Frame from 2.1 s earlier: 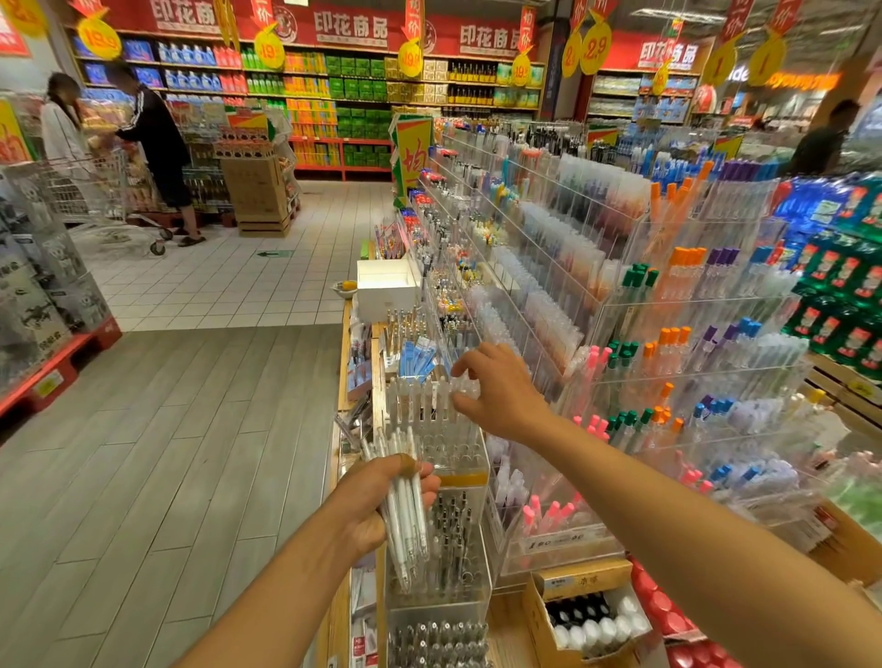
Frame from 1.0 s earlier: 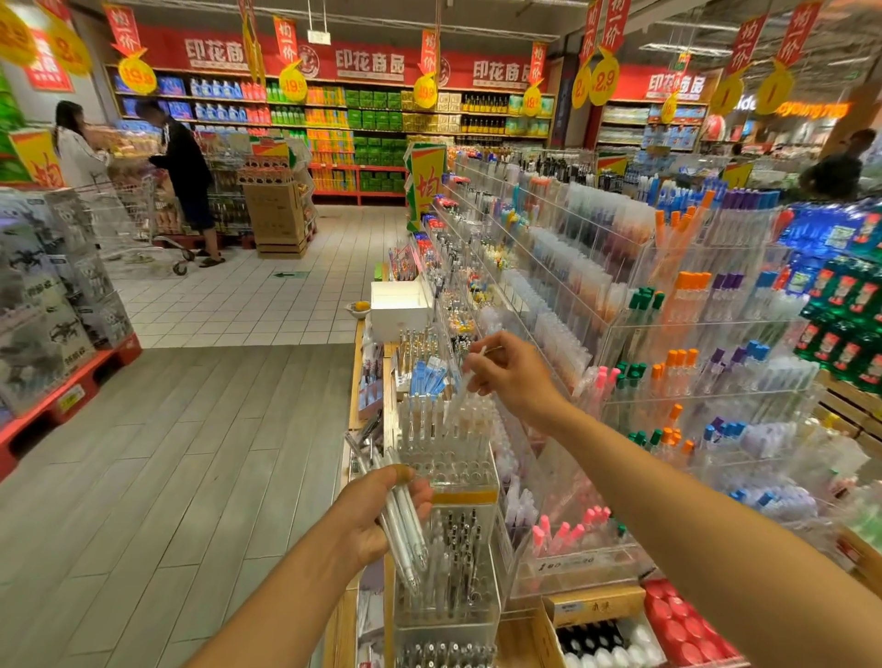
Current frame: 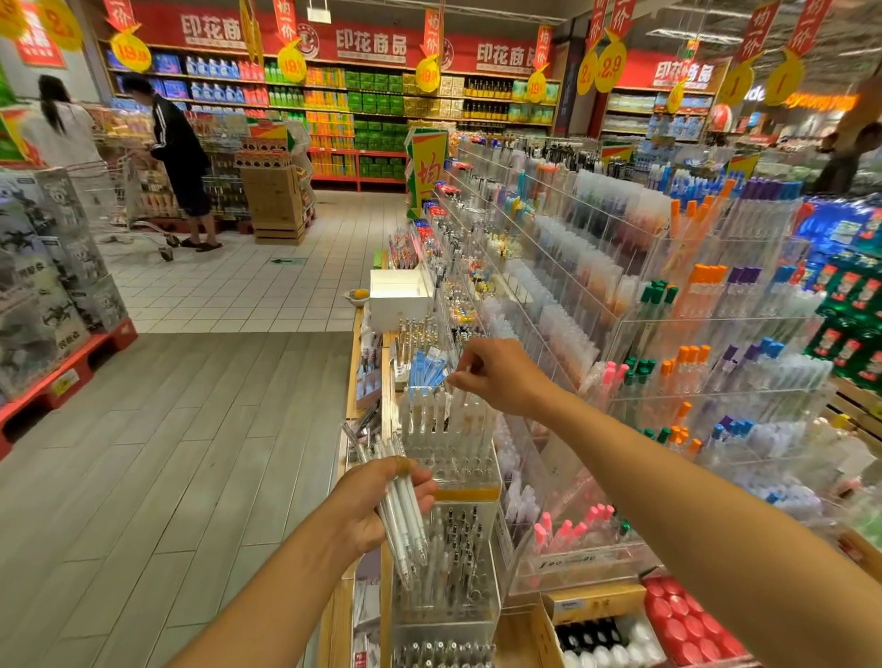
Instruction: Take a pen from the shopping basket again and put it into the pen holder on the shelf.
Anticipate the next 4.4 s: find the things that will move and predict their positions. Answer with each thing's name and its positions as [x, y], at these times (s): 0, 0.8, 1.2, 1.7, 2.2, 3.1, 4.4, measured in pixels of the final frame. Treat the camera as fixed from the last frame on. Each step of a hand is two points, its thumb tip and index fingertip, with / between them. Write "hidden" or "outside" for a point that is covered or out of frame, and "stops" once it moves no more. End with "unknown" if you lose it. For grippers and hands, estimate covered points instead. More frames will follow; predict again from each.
white pen: hidden [421, 468] [433, 448] [438, 413] hidden hidden hidden
left hand: [419, 471]/[428, 479] [433, 474]/[436, 476] [428, 455]/[444, 467] [414, 488]/[423, 484] [419, 477]/[422, 481] [401, 473]/[405, 478] [411, 452]/[432, 462]
right hand: [449, 376]/[464, 377] [431, 398]/[429, 397] [440, 390]/[442, 398] [443, 374]/[454, 377] [429, 410]/[439, 397] [446, 356]/[447, 360] [408, 411]/[398, 411]

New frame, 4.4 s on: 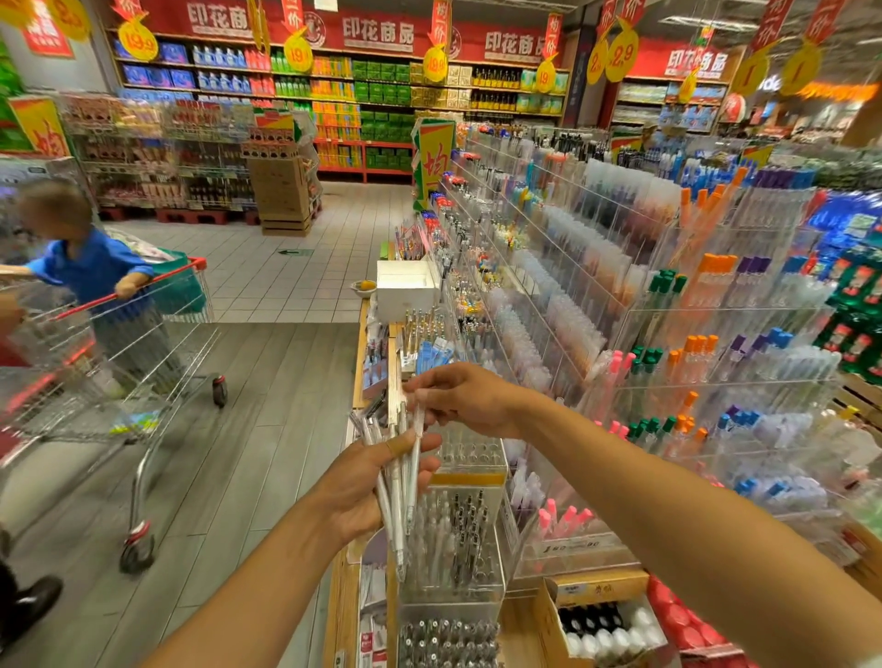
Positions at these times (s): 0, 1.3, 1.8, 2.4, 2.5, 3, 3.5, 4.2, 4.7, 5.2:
bunch of white pens: [393, 485] [379, 489] [379, 487] [366, 498] [359, 505] [362, 508] [378, 512] [430, 499] [447, 534] [442, 506]
white pen: [415, 461] [418, 407] hidden hidden hidden hidden hidden hidden hidden hidden
white pen: hidden hidden [394, 462] [416, 388] [415, 391] [410, 409] hidden hidden hidden hidden
white pen: hidden hidden hidden hidden hidden hidden hidden [442, 505] [519, 411] [497, 424]
left hand: [419, 436]/[440, 446] [394, 440]/[403, 449] [405, 429]/[415, 435] [372, 441]/[383, 445] [369, 446]/[378, 448] [372, 456]/[379, 457] [389, 465]/[398, 466] [459, 448]/[459, 449] [459, 490]/[470, 490] [462, 463]/[468, 462]
right hand: [417, 396]/[407, 396] [420, 383]/[429, 384] [402, 390]/[400, 386] [424, 339]/[431, 344] [419, 346]/[427, 349] [413, 368]/[421, 369] [399, 389]/[421, 386] [452, 432]/[461, 455] [535, 364]/[531, 374] [497, 399]/[499, 394]

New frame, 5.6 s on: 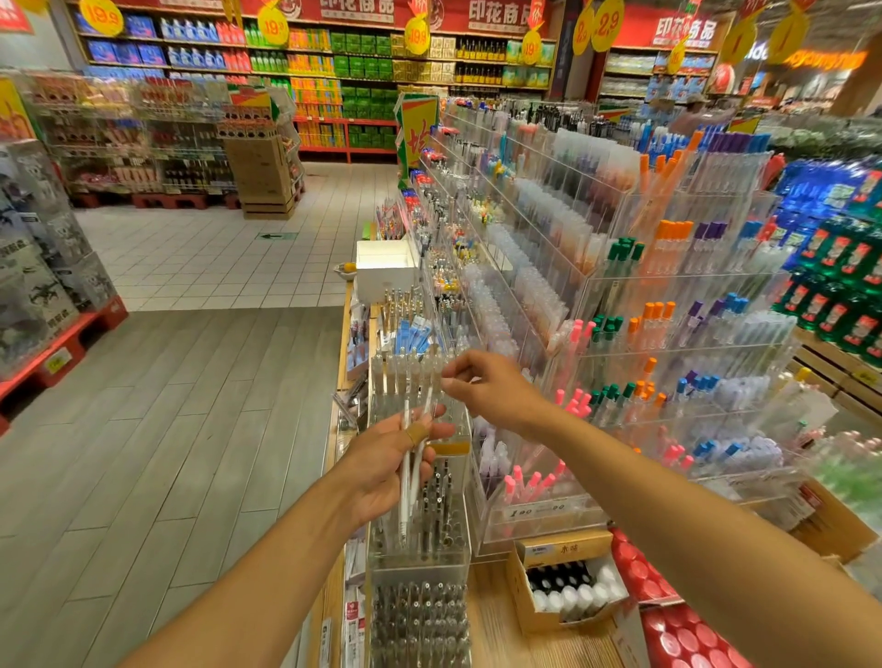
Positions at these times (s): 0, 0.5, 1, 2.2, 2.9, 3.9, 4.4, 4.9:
bunch of white pens: [411, 468] [415, 473] [378, 474] hidden hidden hidden hidden hidden
white pen: [420, 443] [428, 440] [464, 384] hidden hidden hidden hidden hidden
left hand: [433, 419]/[444, 416] [435, 407]/[454, 415] [372, 416]/[387, 424] [417, 364]/[415, 354] [433, 388]/[434, 383] [435, 394]/[426, 384] [428, 398]/[432, 403] [530, 461]/[553, 480]
right hand: [443, 381]/[446, 377] [438, 389]/[434, 393] [468, 343]/[478, 347] [446, 372]/[459, 373] [448, 374]/[459, 372] [464, 378]/[466, 374] [469, 376]/[466, 364] [672, 484]/[631, 490]

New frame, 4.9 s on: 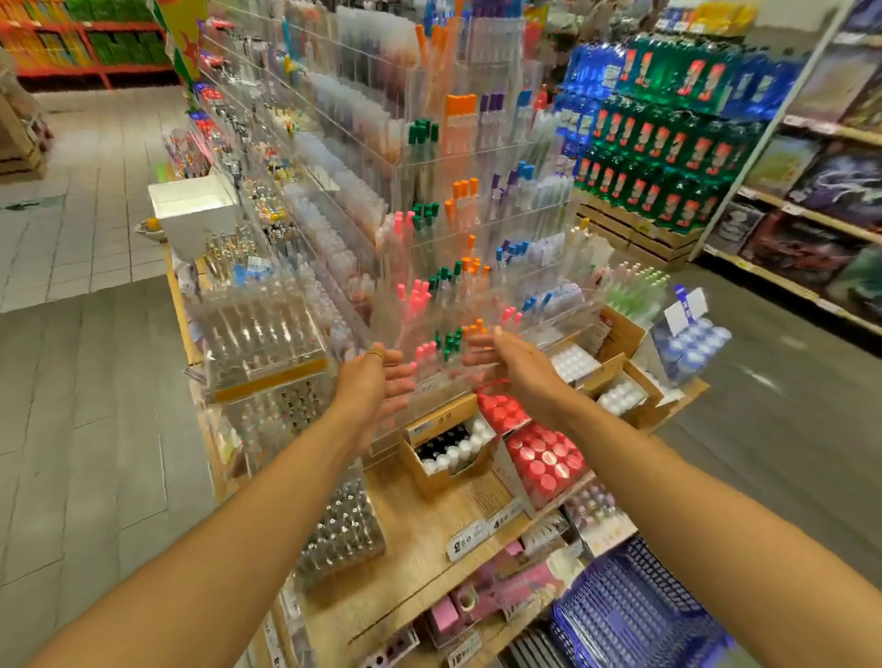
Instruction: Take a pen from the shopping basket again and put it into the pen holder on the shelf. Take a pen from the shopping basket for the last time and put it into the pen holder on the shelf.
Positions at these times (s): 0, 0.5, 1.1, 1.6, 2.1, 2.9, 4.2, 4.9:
bunch of white pens: hidden [595, 649] [595, 649] [595, 649] [595, 649] [595, 649] [574, 623] [574, 628]
left hand: [378, 350]/[402, 360] [633, 486]/[657, 501] [616, 541]/[628, 552] [594, 571]/[601, 572] [584, 593]/[588, 596] [583, 590]/[585, 591] [581, 592]/[585, 597] [579, 593]/[581, 599]
right hand: [493, 330]/[467, 346] [764, 514]/[745, 528] [677, 586]/[676, 600] [611, 641]/[612, 648] [593, 663]/[595, 659] [599, 649]/[604, 655] [587, 630]/[594, 640] [601, 618]/[602, 618]

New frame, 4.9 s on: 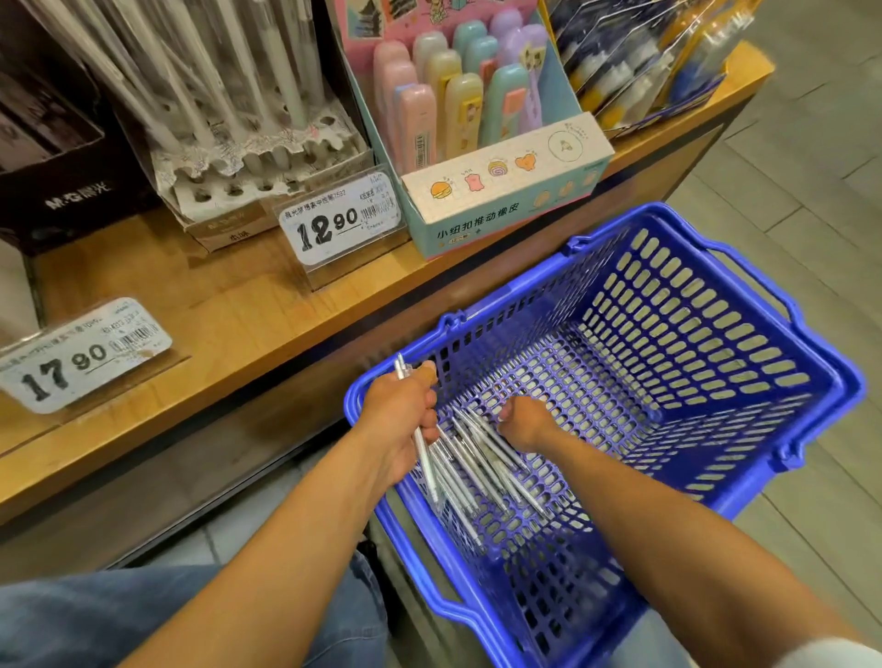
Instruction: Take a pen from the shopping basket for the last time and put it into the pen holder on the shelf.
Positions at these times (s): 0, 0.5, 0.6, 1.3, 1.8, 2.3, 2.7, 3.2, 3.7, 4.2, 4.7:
bunch of white pens: [419, 438] [421, 438] [423, 436] [429, 433] [431, 435] [430, 441] [434, 429] [428, 434] [435, 436] [436, 428] [429, 438]
white pen: hidden hidden hidden hidden hidden hidden hidden [476, 424] [492, 401] hidden hidden
left hand: [432, 367]/[434, 379] [441, 368]/[439, 379] [445, 368]/[443, 379] [457, 372]/[447, 381] [449, 373]/[448, 377] [465, 354]/[471, 383] [450, 362]/[444, 371] [442, 371]/[447, 372] [463, 363]/[450, 378] [459, 377]/[449, 379] [456, 387]/[447, 392]
right hand: [505, 421]/[507, 422] [522, 432]/[526, 435] [523, 424]/[528, 429] [491, 426]/[496, 435] [480, 436]/[488, 435] [448, 373]/[451, 372] [461, 365]/[465, 377] [495, 441]/[498, 423] [490, 418]/[499, 415] [481, 402]/[481, 407] [509, 465]/[507, 428]

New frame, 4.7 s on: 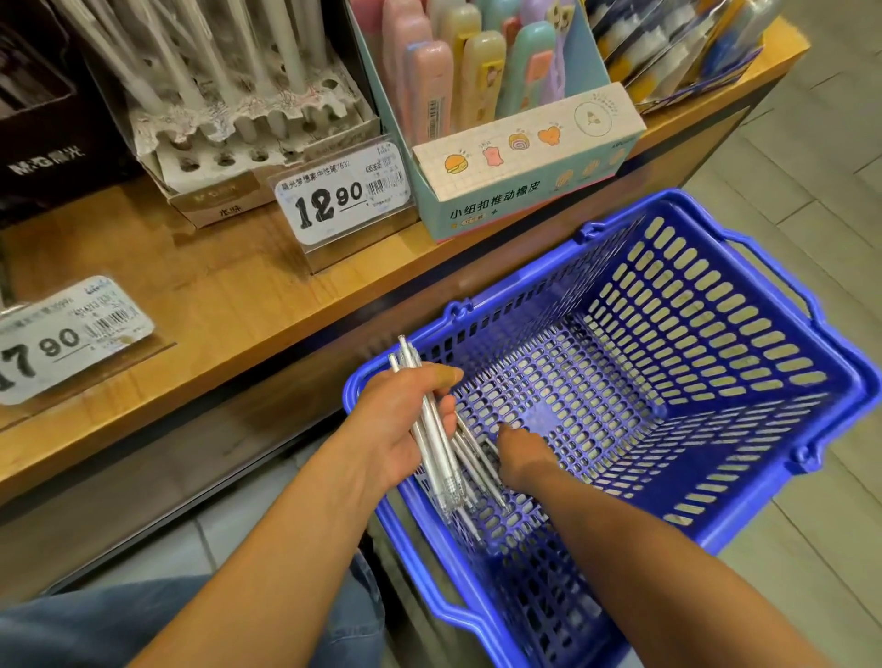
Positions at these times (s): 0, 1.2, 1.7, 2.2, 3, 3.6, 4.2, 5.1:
bunch of white pens: [433, 434] [400, 429] [397, 427] [403, 424] [402, 417] [412, 421] [405, 429] [414, 431]
white pen: hidden [484, 460] [484, 435] [430, 437] hidden hidden hidden hidden
left hand: [461, 381]/[452, 386] [426, 382]/[423, 373] [433, 369]/[431, 374] [454, 355]/[464, 368] [436, 375]/[430, 377] [448, 351]/[469, 362] [432, 376]/[435, 381] [442, 356]/[459, 371]
right hand: [509, 459]/[508, 422] [471, 423]/[474, 430] [482, 428]/[488, 430] [413, 401]/[427, 390] [477, 453]/[483, 458] [434, 390]/[427, 377] [461, 426]/[467, 437] [413, 409]/[424, 395]

